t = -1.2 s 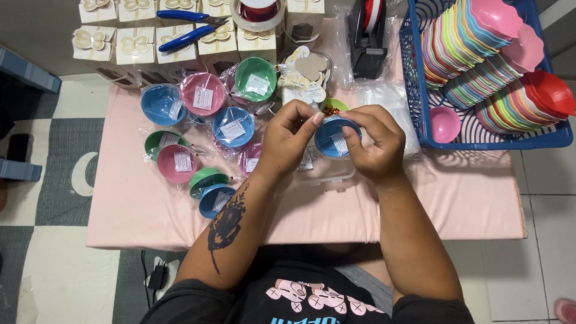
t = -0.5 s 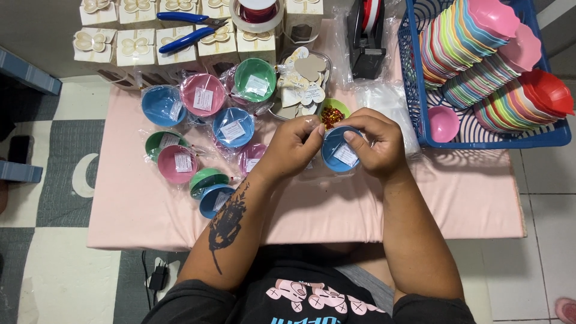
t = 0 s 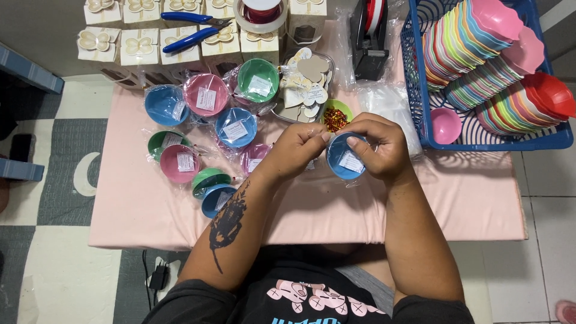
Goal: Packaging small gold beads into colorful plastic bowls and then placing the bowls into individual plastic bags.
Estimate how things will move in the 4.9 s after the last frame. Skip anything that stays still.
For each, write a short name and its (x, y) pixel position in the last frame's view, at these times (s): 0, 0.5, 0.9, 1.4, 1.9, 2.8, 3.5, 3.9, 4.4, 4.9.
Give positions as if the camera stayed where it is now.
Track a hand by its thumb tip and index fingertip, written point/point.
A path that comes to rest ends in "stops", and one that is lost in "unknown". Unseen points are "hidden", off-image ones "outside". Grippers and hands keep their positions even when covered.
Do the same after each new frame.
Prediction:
blue bowl in clear plastic bag: (348, 156) (350, 159) (348, 158) (348, 156) (352, 134) (333, 135) (311, 131) (161, 112) (163, 106) (167, 118)
left hand: (329, 134)/(317, 152) (332, 137)/(315, 155) (331, 135)/(317, 152) (327, 128)/(316, 149) (339, 139)/(331, 125) (346, 143)/(337, 100) (329, 152)/(312, 104) (186, 123)/(161, 113) (184, 110)/(153, 108) (165, 112)/(162, 115)
right hand: (348, 136)/(338, 133) (350, 139)/(339, 137) (349, 139)/(340, 135) (353, 135)/(340, 132) (364, 119)/(361, 112) (349, 119)/(343, 123) (359, 115)/(352, 120) (352, 117)/(345, 123) stops

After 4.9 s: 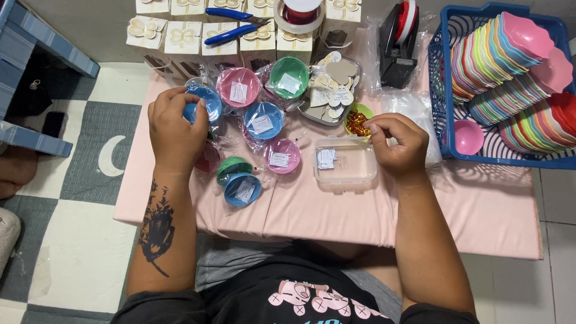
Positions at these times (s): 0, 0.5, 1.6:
left hand: (200, 100)/(196, 102) (225, 106)/(222, 105) (409, 168)/(413, 162)
right hand: (374, 120)/(368, 126) (375, 121)/(368, 126) (472, 168)/(458, 169)

